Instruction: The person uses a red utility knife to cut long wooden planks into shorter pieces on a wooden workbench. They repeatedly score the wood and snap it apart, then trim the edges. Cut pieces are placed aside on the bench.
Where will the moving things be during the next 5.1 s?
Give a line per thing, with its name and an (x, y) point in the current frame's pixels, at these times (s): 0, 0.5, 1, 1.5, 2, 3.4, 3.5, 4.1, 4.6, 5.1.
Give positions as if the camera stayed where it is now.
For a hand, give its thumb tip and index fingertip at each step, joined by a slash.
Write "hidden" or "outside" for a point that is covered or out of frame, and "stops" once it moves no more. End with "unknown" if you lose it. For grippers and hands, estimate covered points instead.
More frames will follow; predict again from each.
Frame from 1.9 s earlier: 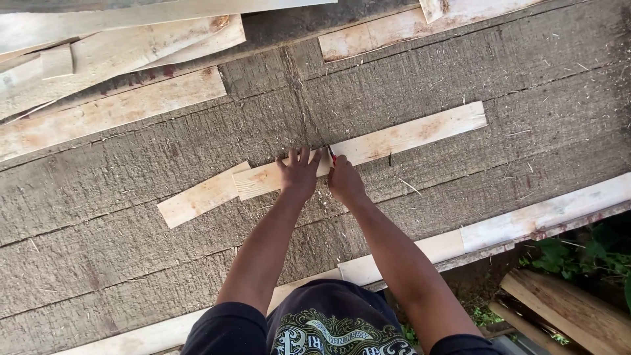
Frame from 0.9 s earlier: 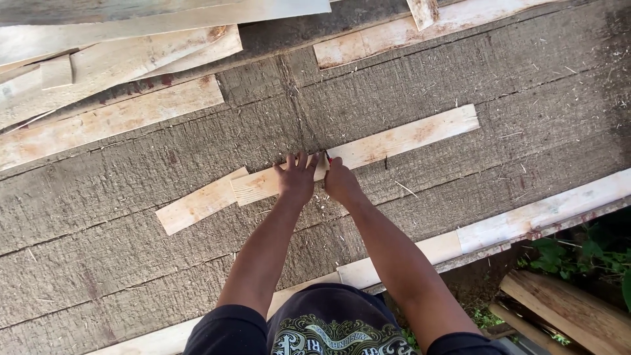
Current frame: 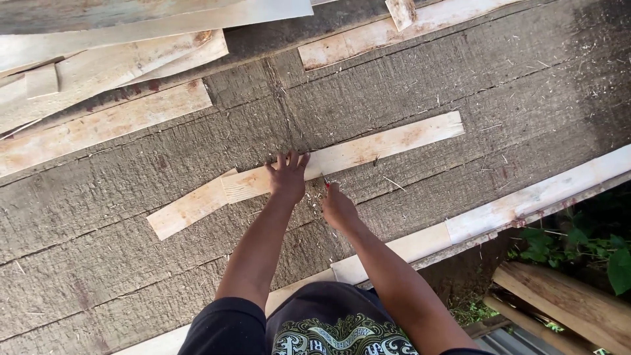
red utility knife: (326, 184) (335, 201) (329, 185) (318, 188) (309, 176) (312, 189) (312, 186) (314, 189) (315, 192) (323, 199)
wood strip with dark knot: (345, 156) (348, 156) (334, 161) stops
left hand: (297, 180)/(306, 158) (299, 182)/(305, 164) (294, 180)/(289, 175) (297, 180)/(288, 176) (294, 178)/(287, 174) (294, 180)/(287, 173) (294, 179)/(288, 170) (295, 183)/(310, 173) (295, 185)/(311, 174) (293, 183)/(297, 167)
right hand: (326, 202)/(333, 189) (327, 208)/(332, 208) (324, 191)/(330, 190) (318, 196)/(320, 194) (307, 186)/(312, 186) (315, 203)/(320, 190) (317, 200)/(320, 195) (314, 205)/(321, 192) (321, 208)/(323, 195) (323, 213)/(325, 208)

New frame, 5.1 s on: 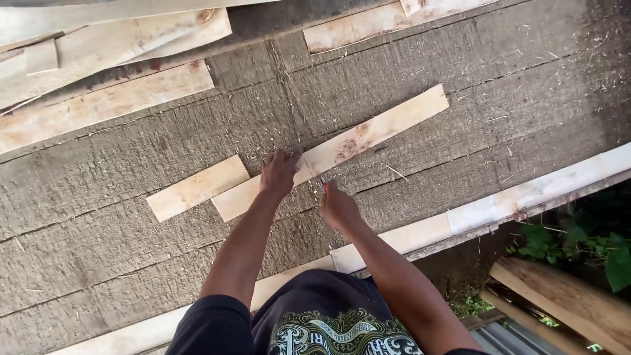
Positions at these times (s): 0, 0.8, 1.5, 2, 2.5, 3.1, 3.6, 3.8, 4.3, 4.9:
red utility knife: (324, 186) (307, 163) (317, 184) (315, 161) (325, 149) (328, 117) (329, 73) (327, 71) (325, 76) (321, 68)
wood strip with dark knot: (333, 151) (331, 151) (373, 130) (382, 124) stops
short wood strip with orange stain: hidden hidden (257, 193) (254, 155) (259, 145) (266, 110) (264, 72) (263, 71) (261, 66) (258, 56)
left hand: (295, 170)/(299, 154) (294, 172)/(297, 156) (295, 172)/(296, 156) (299, 147)/(302, 145) (218, 160)/(191, 150) (217, 129)/(206, 116) (221, 98)/(208, 82) (220, 97)/(207, 83) (213, 95)/(203, 90) (209, 91)/(201, 89)
right hand: (324, 200)/(327, 195) (310, 176)/(312, 173) (316, 194)/(321, 190) (308, 140)/(313, 146) (312, 140)/(324, 136) (319, 104)/(329, 107) (315, 64)/(327, 63) (312, 63)/(324, 59) (315, 66)/(325, 62) (309, 61)/(322, 53)

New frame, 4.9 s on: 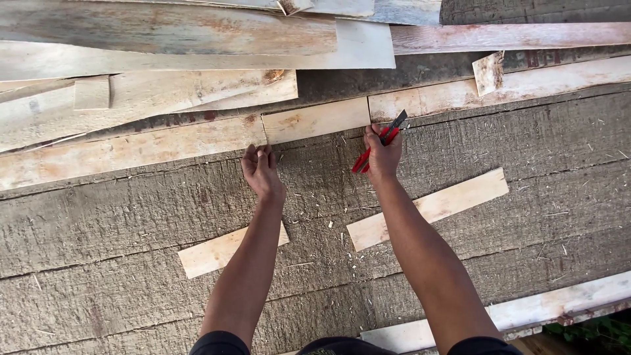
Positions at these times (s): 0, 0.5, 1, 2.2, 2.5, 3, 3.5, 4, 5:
red utility knife: (380, 142) (379, 142) (385, 143) (378, 178) (373, 233) (364, 271) (352, 311) (340, 295) (230, 302)
wood strip with dark knot: (429, 209) (429, 209) (429, 209) (429, 209) (431, 211) (415, 223) (341, 238) (343, 228) (198, 257)
short pale wood strip: (233, 248) (233, 248) (233, 248) (233, 248) (233, 252) (251, 294) (251, 294) (250, 287) (264, 287)
left hand: (259, 151)/(250, 146) (258, 153)/(251, 148) (265, 151)/(254, 143) (289, 223)/(275, 185) (269, 263)/(263, 232) (282, 320)/(294, 292) (298, 326)/(287, 300) (311, 304)/(296, 287) (185, 349)/(187, 340)
right hand: (368, 133)/(383, 127) (367, 134)/(382, 129) (371, 135)/(387, 127) (374, 188)/(378, 180) (377, 247)/(371, 224) (368, 280)/(365, 272) (338, 297)/(345, 287) (324, 280)/(332, 275) (212, 302)/(218, 293)

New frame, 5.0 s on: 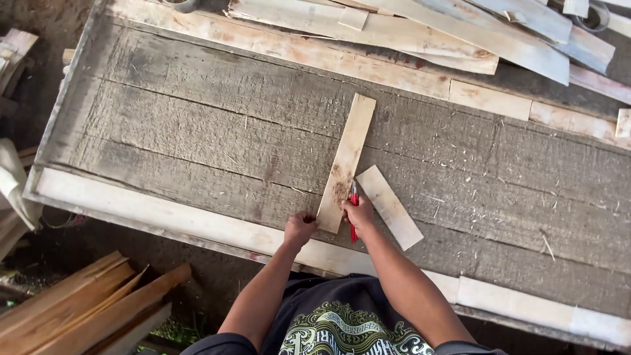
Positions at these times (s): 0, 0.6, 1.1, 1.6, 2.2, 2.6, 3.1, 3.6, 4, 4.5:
red utility knife: (354, 209) (403, 198) (391, 198) (415, 204) (420, 235) (421, 241) (435, 247) (510, 256) (545, 257) (550, 220)
wood strip with dark knot: (347, 163) (352, 164) (356, 157) (388, 147) (435, 167) (457, 176) (470, 183) (530, 190) (564, 184) (516, 163)
short pale wood strip: (389, 207) (393, 206) (387, 210) (399, 217) (396, 212) (401, 214) (415, 217) (480, 227) (522, 228) (532, 222)
left hand: (316, 223)/(315, 219) (349, 225)/(345, 212) (363, 205)/(344, 199) (400, 200)/(373, 194) (397, 213)/(390, 199) (396, 220)/(390, 202) (403, 229)/(399, 211) (477, 231)/(462, 218) (521, 235)/(512, 224) (527, 216)/(523, 215)
right hand: (342, 202)/(346, 199) (389, 200)/(405, 189) (381, 210)/(397, 197) (401, 210)/(401, 210) (407, 219)/(411, 218) (405, 226)/(412, 227) (422, 230)/(431, 230) (497, 239)/(499, 238) (538, 240)/(533, 238) (545, 227)/(536, 220)

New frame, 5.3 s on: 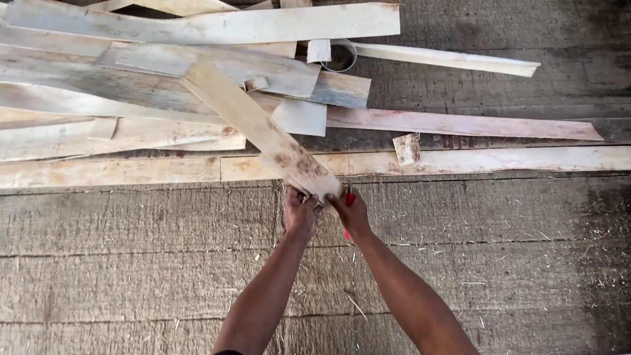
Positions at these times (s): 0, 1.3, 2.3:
red utility knife: (349, 209) (392, 152) (468, 299)
wood strip with dark knot: (260, 130) (268, 89) (268, 89)
short pale wood strip: (294, 176) (296, 108) (296, 108)
long pinkish wood strip: (458, 124) (455, 149) (468, 281)
left hand: (316, 195)/(302, 183) (316, 151)/(314, 136) (341, 295)/(355, 264)
right hand: (324, 196)/(336, 193) (382, 152)/(378, 143) (458, 293)/(457, 286)

